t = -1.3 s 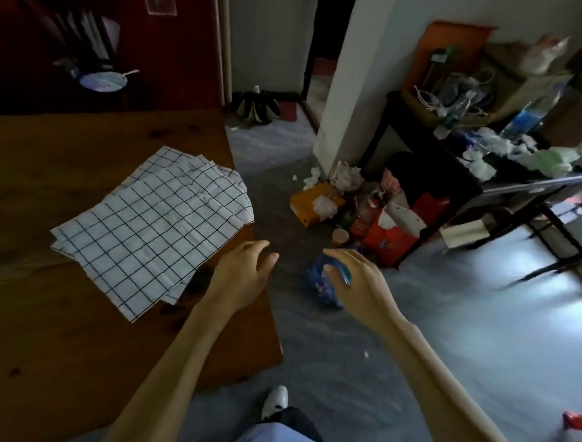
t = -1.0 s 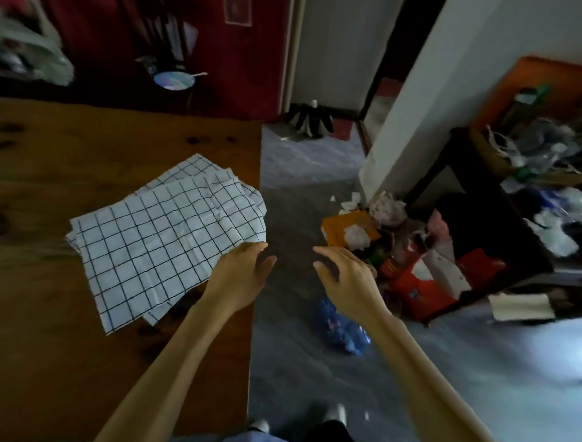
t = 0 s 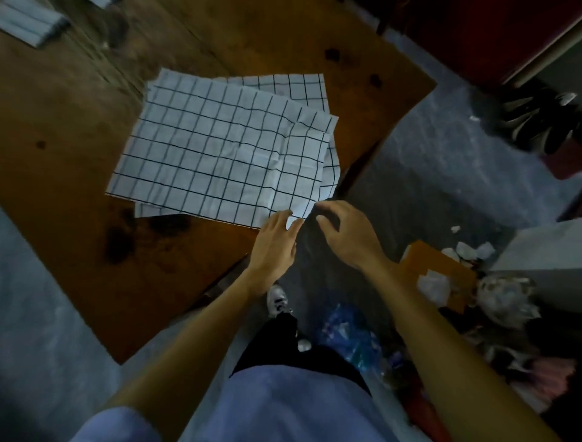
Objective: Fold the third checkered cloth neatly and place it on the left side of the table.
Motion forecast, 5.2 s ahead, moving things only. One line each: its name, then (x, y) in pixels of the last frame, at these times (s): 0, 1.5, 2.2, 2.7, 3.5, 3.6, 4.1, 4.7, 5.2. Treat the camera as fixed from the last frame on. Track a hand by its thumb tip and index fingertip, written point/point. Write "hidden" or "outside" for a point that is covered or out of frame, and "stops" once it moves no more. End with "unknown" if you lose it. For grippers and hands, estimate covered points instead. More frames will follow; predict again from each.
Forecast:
white checkered cloth: (223, 153) (236, 131) (217, 105) (195, 107) (191, 125) (193, 123) (199, 134) (212, 141) (211, 141)
left hand: (295, 244)/(299, 216) (238, 124)/(234, 116) outside outside (73, 77)/(73, 75) (83, 88)/(83, 86) (146, 161)/(149, 160) (172, 80)/(171, 76) (176, 93)/(177, 96)
right hand: (320, 215)/(317, 201) (288, 115)/(289, 115) outside outside (192, 26)/(188, 18) (202, 45)/(196, 35) (256, 120)/(243, 113) (231, 60)/(237, 58) (227, 57)/(227, 53)

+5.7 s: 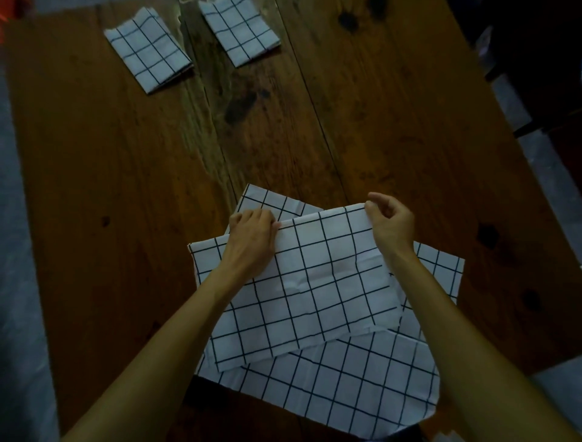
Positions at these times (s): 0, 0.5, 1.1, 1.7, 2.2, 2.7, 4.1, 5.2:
white checkered cloth: (298, 285) (293, 284) (291, 288) (291, 288) (291, 288) (291, 288) (286, 285) outside
left hand: (275, 219)/(272, 228) (271, 239)/(263, 213) (267, 253)/(243, 226) (247, 253)/(228, 226) (256, 258)/(240, 230) (273, 250)/(259, 222) (261, 222)/(267, 209) outside/(256, 416)
right hand: (369, 201)/(370, 193) (306, 238)/(313, 210) (287, 249)/(292, 216) (297, 239)/(305, 210) (275, 250)/(277, 221) (272, 249)/(272, 222) (286, 230)/(288, 232) outside

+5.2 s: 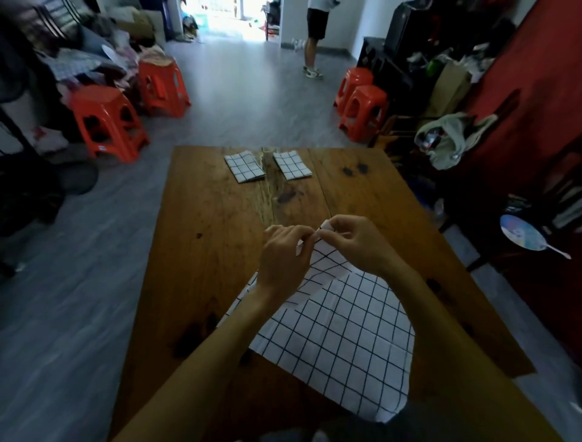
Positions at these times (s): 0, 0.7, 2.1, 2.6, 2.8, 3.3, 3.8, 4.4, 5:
white checkered cloth: (316, 264) (379, 270) (363, 246) (355, 249) (362, 235) (369, 241) (370, 249) (370, 235) (358, 233)
left hand: (316, 234)/(314, 233) (340, 254)/(335, 252) (349, 230)/(336, 217) (314, 246)/(315, 248) (301, 257)/(303, 259) (344, 226)/(335, 209) (326, 243)/(322, 243) (340, 216)/(336, 217) (339, 209)/(345, 204)
right hand: (318, 231)/(318, 237) (385, 209)/(383, 211) (359, 216)/(359, 217) (368, 200)/(368, 199) (380, 189)/(378, 187) (364, 206)/(363, 207) (378, 197)/(378, 197) (385, 189)/(383, 189) (367, 214)/(360, 203)

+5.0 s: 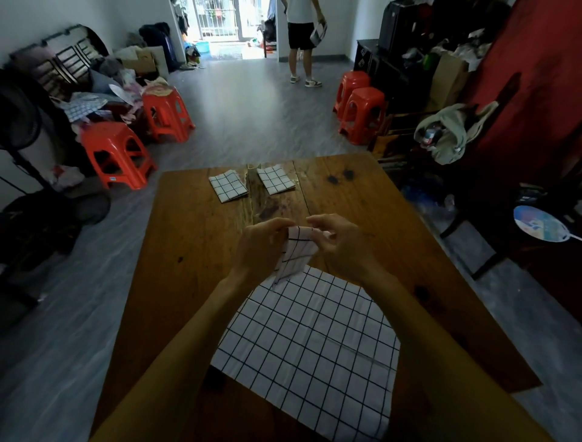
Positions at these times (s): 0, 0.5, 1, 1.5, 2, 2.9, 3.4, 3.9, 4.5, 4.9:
white checkered cloth: (296, 252) (303, 264) (299, 263) (299, 268) (302, 255) (286, 257) (284, 259) (279, 281) (289, 318) (296, 322)
left hand: (284, 228)/(290, 221) (296, 226)/(295, 226) (288, 218)/(290, 217) (290, 226)/(293, 223) (284, 239)/(282, 236) (273, 232)/(273, 224) (277, 228)/(274, 228) (256, 239)/(256, 240) (270, 284)/(270, 282) (288, 299)/(290, 285)
right hand: (312, 230)/(307, 219) (305, 233)/(301, 234) (307, 238)/(302, 239) (308, 247)/(307, 237) (324, 236)/(315, 237) (280, 233)/(280, 223) (281, 228)/(283, 212) (302, 246)/(300, 249) (307, 277)/(303, 290) (304, 285)/(306, 292)

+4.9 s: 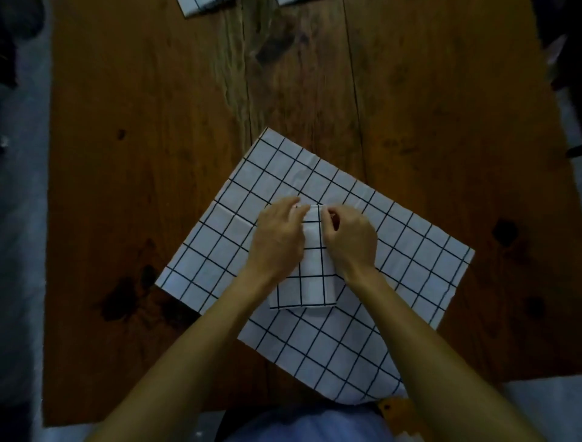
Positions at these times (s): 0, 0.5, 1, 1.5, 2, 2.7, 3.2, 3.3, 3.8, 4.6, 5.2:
white checkered cloth: (306, 260) (306, 264) (306, 264) (306, 264) (306, 264) (306, 264) (311, 268) (313, 268) (286, 255) (288, 317) outside
left hand: (298, 226)/(302, 205) (311, 234)/(311, 201) (315, 235)/(313, 203) (314, 234)/(312, 202) (315, 237)/(311, 203) (316, 240)/(320, 204) (319, 236)/(314, 189) (322, 231)/(317, 190) (297, 198)/(295, 206) (314, 263)/(314, 269) outside/(419, 425)
right hand: (325, 206)/(327, 215) (318, 253)/(325, 226) (325, 300)/(333, 275) (320, 308)/(335, 277) (310, 262)/(325, 233) (334, 278)/(339, 257) (324, 221)/(327, 225) (322, 222)/(324, 223) (291, 212)/(294, 223) (312, 328)/(329, 282) outside/(538, 427)

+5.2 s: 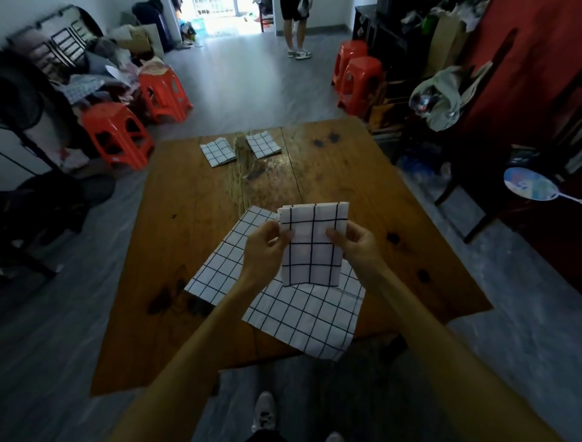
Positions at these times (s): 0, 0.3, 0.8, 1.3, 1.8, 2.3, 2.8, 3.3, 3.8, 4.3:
white checkered cloth: (312, 244) (307, 239) (306, 231) (392, 250) outside outside outside outside (518, 82) (449, 50)
left hand: (291, 230)/(292, 232) (290, 219)/(294, 219) (302, 213)/(305, 214) (378, 243)/(382, 236) outside outside outside (545, 115)/(532, 113) (492, 90)/(481, 89) (428, 62)/(424, 61)
right hand: (327, 227)/(324, 222) (328, 217)/(324, 213) (340, 220)/(340, 217) (420, 255)/(422, 251) outside outside outside (571, 112)/(577, 98) (509, 88)/(503, 79) (443, 53)/(441, 50)

